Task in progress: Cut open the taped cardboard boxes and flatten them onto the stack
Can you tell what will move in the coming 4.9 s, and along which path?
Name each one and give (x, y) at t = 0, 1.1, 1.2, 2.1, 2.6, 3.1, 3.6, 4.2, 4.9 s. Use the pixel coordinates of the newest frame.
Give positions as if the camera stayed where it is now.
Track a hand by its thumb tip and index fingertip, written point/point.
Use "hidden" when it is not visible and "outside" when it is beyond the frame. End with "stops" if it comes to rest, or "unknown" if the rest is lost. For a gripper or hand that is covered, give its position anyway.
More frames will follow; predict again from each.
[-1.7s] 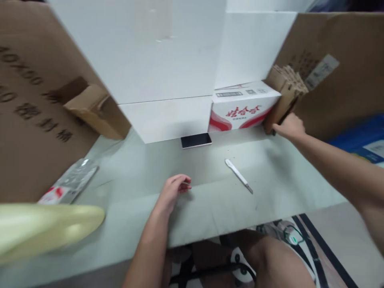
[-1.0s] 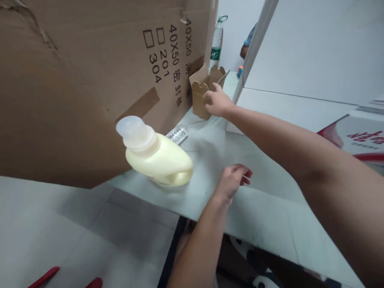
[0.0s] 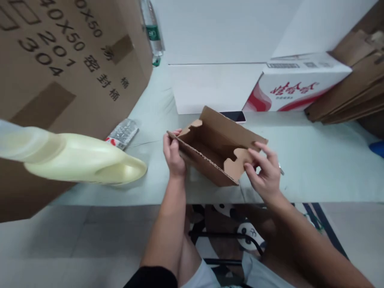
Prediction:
small brown cardboard box: (215, 150) (235, 143) (243, 128) (259, 151) (255, 153) (250, 154) (247, 157) (249, 154) (250, 154)
white utility knife: (281, 170) (281, 170) (281, 170) (281, 170) (302, 144) (299, 184) (308, 186) (298, 190) (290, 190)
left hand: (174, 138)/(179, 136) (179, 133)/(183, 129) unknown
right hand: (246, 164)/(252, 150) (256, 174)/(235, 160) (255, 179)/(240, 155) (266, 167)/(254, 157) (289, 153)/(289, 152) (273, 172)/(269, 171) (276, 173)/(273, 171) (274, 177)/(270, 179) (270, 177)/(265, 178)

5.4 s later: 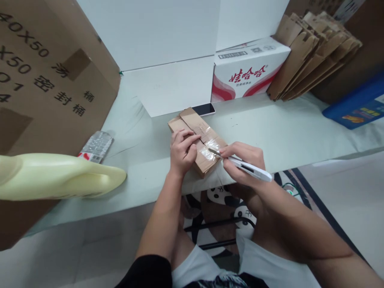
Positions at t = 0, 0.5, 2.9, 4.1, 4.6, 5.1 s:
small brown cardboard box: (197, 142) (200, 142) (206, 137) (191, 133) (370, 78) (285, 53)
white utility knife: (245, 166) (293, 173) hidden hidden (230, 146) (230, 146)
right hand: (224, 158)/(221, 162) (257, 156)/(255, 159) (241, 133)/(233, 128) (228, 143)/(223, 141) (341, 124)/(340, 129) (283, 73)/(289, 71)

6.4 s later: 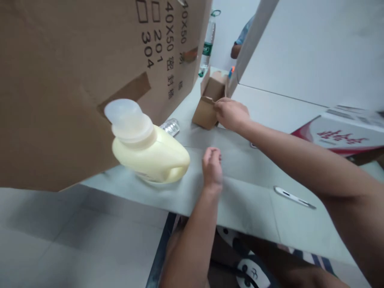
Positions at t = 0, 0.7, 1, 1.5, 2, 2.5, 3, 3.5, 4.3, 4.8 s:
small brown cardboard box with black print: (211, 100) (284, 187) (299, 188) (281, 190) (332, 197) (314, 200) (307, 197) (308, 196) (309, 197) (303, 186)
white utility knife: (294, 197) (294, 197) (294, 197) (294, 197) (294, 197) (294, 197) (372, 205) outside outside (365, 219)
left hand: (218, 150)/(219, 154) (240, 143)/(242, 139) (266, 155)/(259, 155) (270, 163)/(265, 158) unknown
right hand: (219, 112)/(213, 112) (336, 234)/(323, 230) (324, 214)/(368, 204) (335, 217)/(309, 199) (358, 236)/(336, 197) (321, 207)/(309, 190) (355, 207)/(359, 198) unknown

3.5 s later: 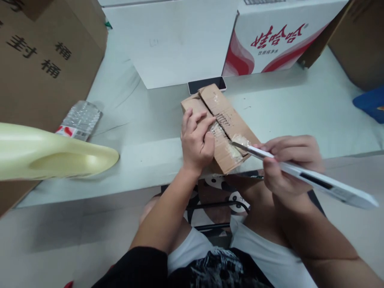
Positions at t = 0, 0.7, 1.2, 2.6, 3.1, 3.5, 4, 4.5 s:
small brown cardboard box with black print: (220, 130) (220, 131) (209, 123) (185, 100) (187, 104) (198, 109) (204, 115) (193, 118)
white utility knife: (290, 134) (309, 196) (264, 130) (244, 127) (244, 136) stops
left hand: (207, 131)/(215, 120) (205, 131)/(214, 121) (200, 127)/(202, 113) (147, 124)/(146, 109) (183, 127)/(174, 118) (187, 134)/(176, 113) (172, 124)/(171, 118) (149, 112)/(162, 117)

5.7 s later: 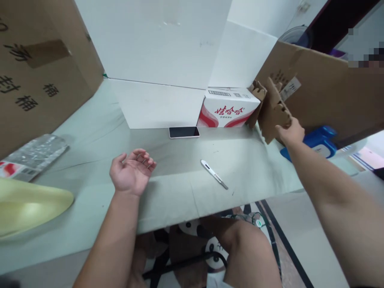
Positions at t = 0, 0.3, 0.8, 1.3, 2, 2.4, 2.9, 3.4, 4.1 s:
small brown cardboard box with black print: (275, 112) (263, 116) stops
white utility knife: (214, 174) (214, 174) (214, 174) (214, 174) (186, 180) (192, 178) (157, 157) (155, 148) (149, 145)
left hand: (125, 152)/(138, 153) (117, 151)/(133, 154) (104, 155)/(119, 157) (88, 163)/(98, 164) (173, 171)/(172, 171) (192, 180)/(192, 171) (161, 149)/(158, 151) (160, 164)/(153, 141) (158, 168)/(149, 141)
right hand: (273, 124)/(282, 121) (234, 134)/(236, 129) (187, 140)/(184, 135) (187, 153)/(186, 144) (183, 181)/(181, 181) (194, 182)/(191, 179) (200, 176)/(201, 181) (194, 182)/(196, 186) (193, 184)/(195, 189)

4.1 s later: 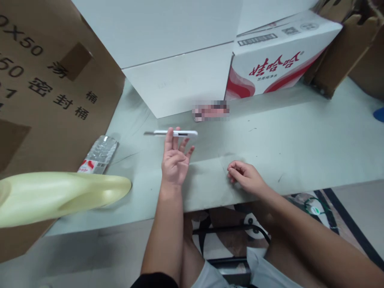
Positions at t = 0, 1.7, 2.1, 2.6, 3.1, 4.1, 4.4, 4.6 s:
open brown cardboard box with tabbed flaps: hidden (102, 86) (107, 151) (115, 145) (116, 143) stops
white utility knife: (173, 133) (93, 81) (190, 140) (210, 101) (202, 104) (222, 103) (229, 102) (234, 102)
left hand: (186, 157)/(171, 129) (132, 165)/(131, 156) (107, 174)/(96, 158) (108, 166)/(112, 157) stops
right hand: (226, 169)/(229, 174) (102, 95)/(104, 95) (170, 144)/(179, 145) (206, 109)/(216, 108) (199, 111)/(211, 111) unknown

